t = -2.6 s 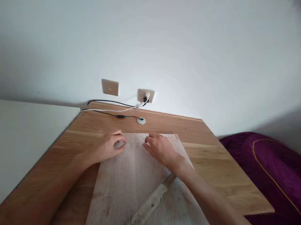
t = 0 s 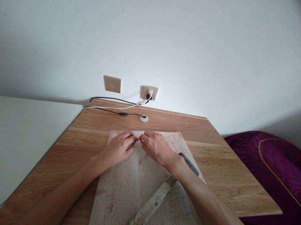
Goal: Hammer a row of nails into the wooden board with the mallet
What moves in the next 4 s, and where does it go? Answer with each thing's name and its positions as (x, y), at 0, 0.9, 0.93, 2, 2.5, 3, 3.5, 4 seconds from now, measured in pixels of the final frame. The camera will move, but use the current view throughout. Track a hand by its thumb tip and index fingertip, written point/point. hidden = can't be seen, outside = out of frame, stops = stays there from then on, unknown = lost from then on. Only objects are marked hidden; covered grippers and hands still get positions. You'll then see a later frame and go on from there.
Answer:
small silver nail: (141, 141) (151, 162) stops
small silver nail: hidden hidden hidden hidden (153, 143) (155, 152) (153, 156) (153, 156)
left hand: (133, 142)/(137, 143) (138, 147)/(142, 146) (139, 148)/(143, 146) (139, 152)/(140, 151) (137, 149)/(140, 150) stops
right hand: (143, 141)/(141, 144) (154, 162)/(151, 166) (153, 163)/(150, 167) (156, 141)/(154, 144) (156, 140)/(153, 142) (156, 154)/(153, 155) (163, 141)/(163, 142) (163, 140)/(163, 144)

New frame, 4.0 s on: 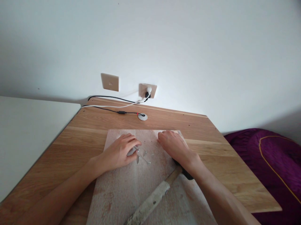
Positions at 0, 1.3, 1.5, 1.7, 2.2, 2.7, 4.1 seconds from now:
small silver nail: (158, 140) (154, 166) stops
small silver nail: (165, 140) (165, 140) (165, 140) (165, 139) (165, 140) (166, 144) (157, 183)
right hand: (161, 138)/(161, 143) (168, 144)/(167, 144) (166, 137)/(172, 145) (166, 137)/(168, 143) (169, 138)/(167, 143) (165, 144)/(163, 147) (176, 139)/(172, 142)

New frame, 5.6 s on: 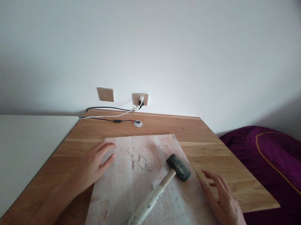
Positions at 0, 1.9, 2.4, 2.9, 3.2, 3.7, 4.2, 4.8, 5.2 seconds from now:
pale wooden board: (142, 180) (92, 183) (95, 181) (117, 179) (136, 180) (135, 181) (149, 183) (160, 183) (160, 183)
right hand: (200, 180)/(200, 172) (147, 190)/(143, 181) (145, 196)/(140, 187) (168, 176)/(165, 169) (184, 160)/(182, 161) (180, 162)/(178, 161) (191, 168)/(189, 166) (215, 184)/(212, 179) (185, 190)/(180, 178)

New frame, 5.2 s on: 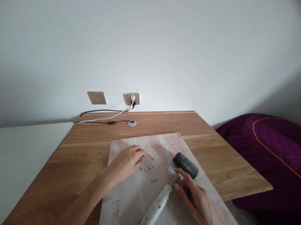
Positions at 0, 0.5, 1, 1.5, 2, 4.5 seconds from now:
black rubber mallet with pale handle: (169, 187) (170, 186) (171, 187) (174, 187) (180, 187) hidden
small silver nail: hidden hidden (154, 158) (164, 158) hidden (170, 137)
left hand: (141, 160)/(142, 162) (155, 163)/(154, 166) (152, 161)/(155, 160) (158, 160)/(162, 161) (163, 160)/(165, 162) (174, 141)/(174, 141)
right hand: (176, 183)/(173, 172) (171, 175)/(168, 176) (171, 174)/(170, 179) (173, 173)/(171, 180) (176, 172)/(174, 181) unknown

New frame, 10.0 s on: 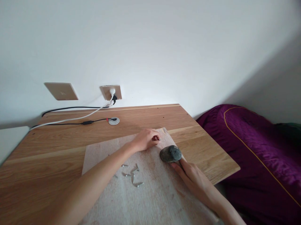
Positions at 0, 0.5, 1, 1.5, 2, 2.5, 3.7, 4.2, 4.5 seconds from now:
black rubber mallet with pale handle: (182, 167) (182, 168) (182, 168) (182, 168) (182, 168) (184, 151) (183, 154) (184, 153) (182, 150)
right hand: (173, 162)/(173, 168) (173, 163)/(173, 169) (173, 163)/(173, 169) (173, 163)/(172, 169) (173, 163)/(173, 168) (175, 145)/(174, 150) (174, 149)/(173, 152) (174, 145)/(176, 153) (171, 142)/(175, 149)

